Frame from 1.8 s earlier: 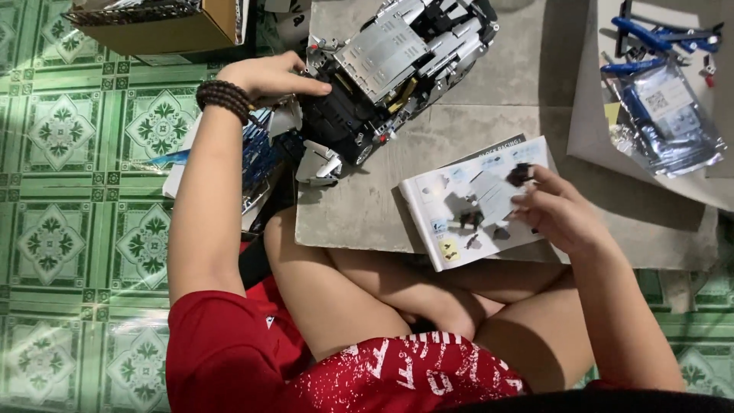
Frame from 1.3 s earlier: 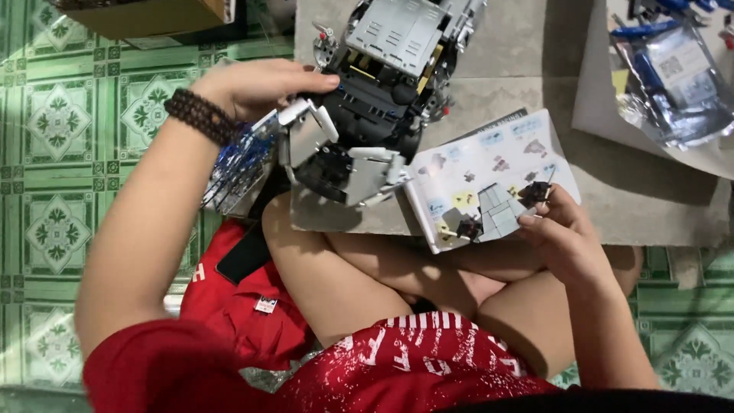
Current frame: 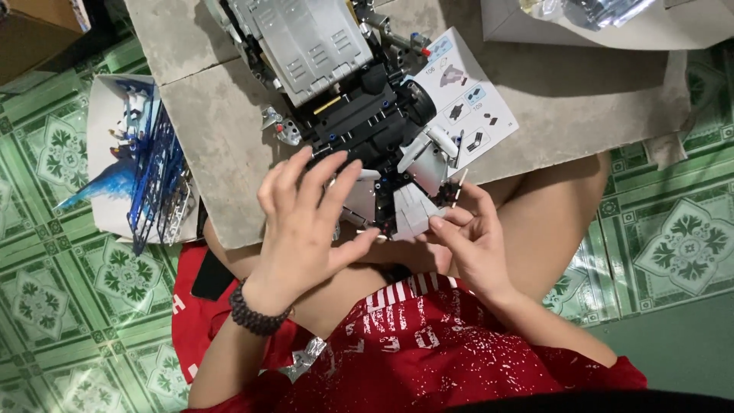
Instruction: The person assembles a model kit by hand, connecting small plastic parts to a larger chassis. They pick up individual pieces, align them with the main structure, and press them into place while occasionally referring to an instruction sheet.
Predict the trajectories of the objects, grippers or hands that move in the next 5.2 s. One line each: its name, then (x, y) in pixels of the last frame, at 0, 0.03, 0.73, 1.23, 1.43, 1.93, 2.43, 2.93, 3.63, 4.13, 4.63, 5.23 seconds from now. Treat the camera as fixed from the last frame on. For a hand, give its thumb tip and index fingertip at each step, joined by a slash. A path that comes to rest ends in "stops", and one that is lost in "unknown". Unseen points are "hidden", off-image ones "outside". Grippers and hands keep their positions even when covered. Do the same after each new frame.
gray trapezoid hood panel with black connectors: (414, 211) (413, 212) (407, 207) (407, 204) (406, 201) (412, 206) (415, 210) (422, 212) (416, 235) (411, 234) (405, 255) (413, 254)
left hand: (378, 229)/(358, 161) (379, 233)/(360, 161) (356, 212)/(370, 170) (360, 218)/(368, 172) (369, 223)/(374, 167) (367, 186)/(364, 170) (379, 172)/(375, 157) (380, 171)/(372, 170) (374, 173)/(374, 163) (370, 176)/(372, 178) (372, 174)/(371, 178) (382, 166)/(373, 172)
right hand: (439, 224)/(456, 184) (439, 225)/(456, 183) (433, 223)/(452, 178) (434, 220)/(453, 175) (429, 216)/(462, 169) (435, 219)/(462, 176) (441, 216)/(464, 181) (446, 219)/(467, 179) (432, 239)/(431, 201) (422, 237)/(403, 174) (419, 258)/(387, 186) (429, 248)/(394, 182)

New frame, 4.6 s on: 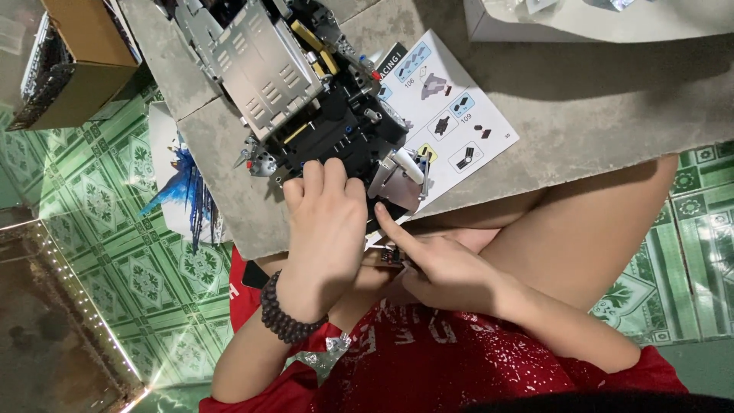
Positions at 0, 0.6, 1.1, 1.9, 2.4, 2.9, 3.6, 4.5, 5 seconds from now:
gray trapezoid hood panel with black connectors: (398, 281) (401, 284) (446, 284) (466, 152) stops
left hand: (355, 201)/(352, 208) (362, 195)/(352, 203) (377, 214)/(358, 195) (379, 208)/(359, 192) (363, 181)/(356, 198) (355, 178)/(357, 196) (361, 177)/(361, 194) (375, 181)/(370, 180) (367, 188)/(365, 192)
right hand: (417, 281)/(381, 205) (422, 275)/(386, 203) (472, 264)/(430, 234) (456, 184)/(474, 157) (407, 234)/(403, 214) (404, 244)/(390, 194) (433, 224)/(402, 197) (424, 221)/(394, 197) (405, 208)/(409, 221)

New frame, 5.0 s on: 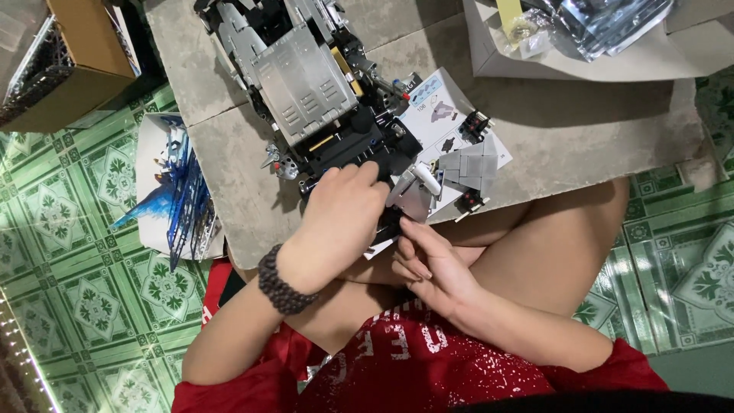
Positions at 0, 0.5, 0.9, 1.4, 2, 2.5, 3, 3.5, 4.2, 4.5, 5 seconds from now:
silver curved fender panel: (414, 192) (414, 192) (414, 192) (414, 192) (409, 197) (430, 226) (454, 259) (398, 283) stops
silver curved fender panel: hidden hidden hidden hidden hidden (335, 193) (346, 210) hidden hidden hidden hidden
left hand: (374, 200)/(372, 203) (383, 214)/(370, 212) (384, 213)/(370, 207) (392, 211)/(381, 207) (393, 222)/(379, 208) (350, 243)/(352, 231) (380, 253)/(372, 214) (378, 217)/(370, 209) (360, 253)/(369, 202) (374, 247)/(366, 208) (368, 249)/(365, 213)
right hand: (406, 221)/(409, 233) (405, 213)/(412, 231) (406, 214)/(414, 233) (400, 253)/(399, 217) (394, 250)/(396, 223) (406, 270)/(393, 248) (442, 283)/(434, 272) (422, 278)/(412, 267) stops

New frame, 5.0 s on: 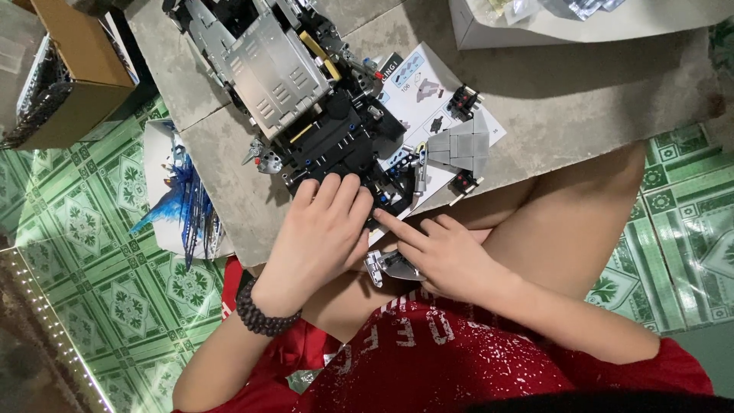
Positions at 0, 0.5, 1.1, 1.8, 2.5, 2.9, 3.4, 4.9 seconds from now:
left hand: (364, 232)/(357, 195) (369, 234)/(354, 194) (367, 225)/(360, 190) (370, 209)/(358, 196) (379, 196)/(361, 197) (393, 204)/(376, 193) (394, 199)/(384, 198) (376, 302)/(366, 285)
right hand: (428, 262)/(412, 248) (428, 260)/(413, 246) (429, 262)/(412, 245) (427, 264)/(412, 248) (410, 255)/(408, 243) (405, 257)/(405, 245) (398, 257)/(401, 241) (391, 242)/(383, 230)

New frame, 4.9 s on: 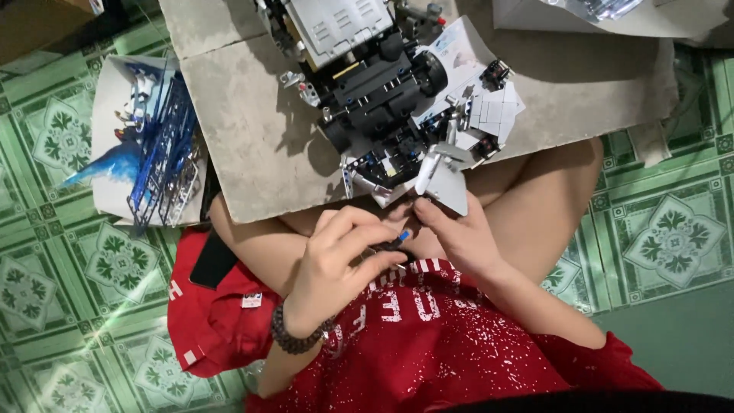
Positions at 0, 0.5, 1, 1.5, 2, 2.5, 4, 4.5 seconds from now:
silver curved fender panel: (443, 179) (462, 202) (463, 221) (486, 191) (488, 188) (488, 181) (502, 177) (502, 179)
small black connector with blue pin: (396, 241) (411, 242) (428, 259) (419, 241) (443, 217) (448, 184) (461, 176) (437, 189)
left hand: (405, 255)/(399, 235) (407, 252)/(414, 239) (423, 267)/(427, 261) (424, 256)/(419, 237) (449, 223)/(430, 197) (463, 182)/(448, 187) (439, 183)/(434, 180) (418, 191)/(411, 178)
right hand: (416, 201)/(404, 191) (427, 234)/(423, 222) (432, 253)/(425, 240) (443, 213)/(449, 223) (482, 215)/(479, 196) (482, 203)/(479, 191) (499, 202)/(496, 195) (491, 202)/(486, 196)

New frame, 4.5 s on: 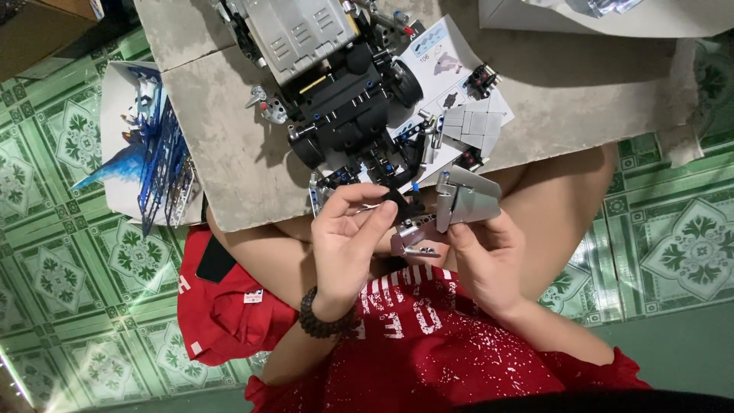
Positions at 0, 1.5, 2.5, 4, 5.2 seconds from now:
silver curved fender panel: (467, 197) (466, 177) (444, 204) (441, 202) (434, 201)
small black connector with blue pin: (405, 204) (414, 226) (405, 235) (407, 237) (413, 234)
left hand: (386, 206)/(380, 192) (403, 242)/(411, 212) (388, 251)/(385, 211) (407, 252)/(407, 187) (402, 242)/(406, 161)
right hand: (454, 220)/(451, 214) (442, 219)/(458, 197) (432, 242)/(437, 212) (432, 245)/(455, 204) (435, 243)/(442, 202)

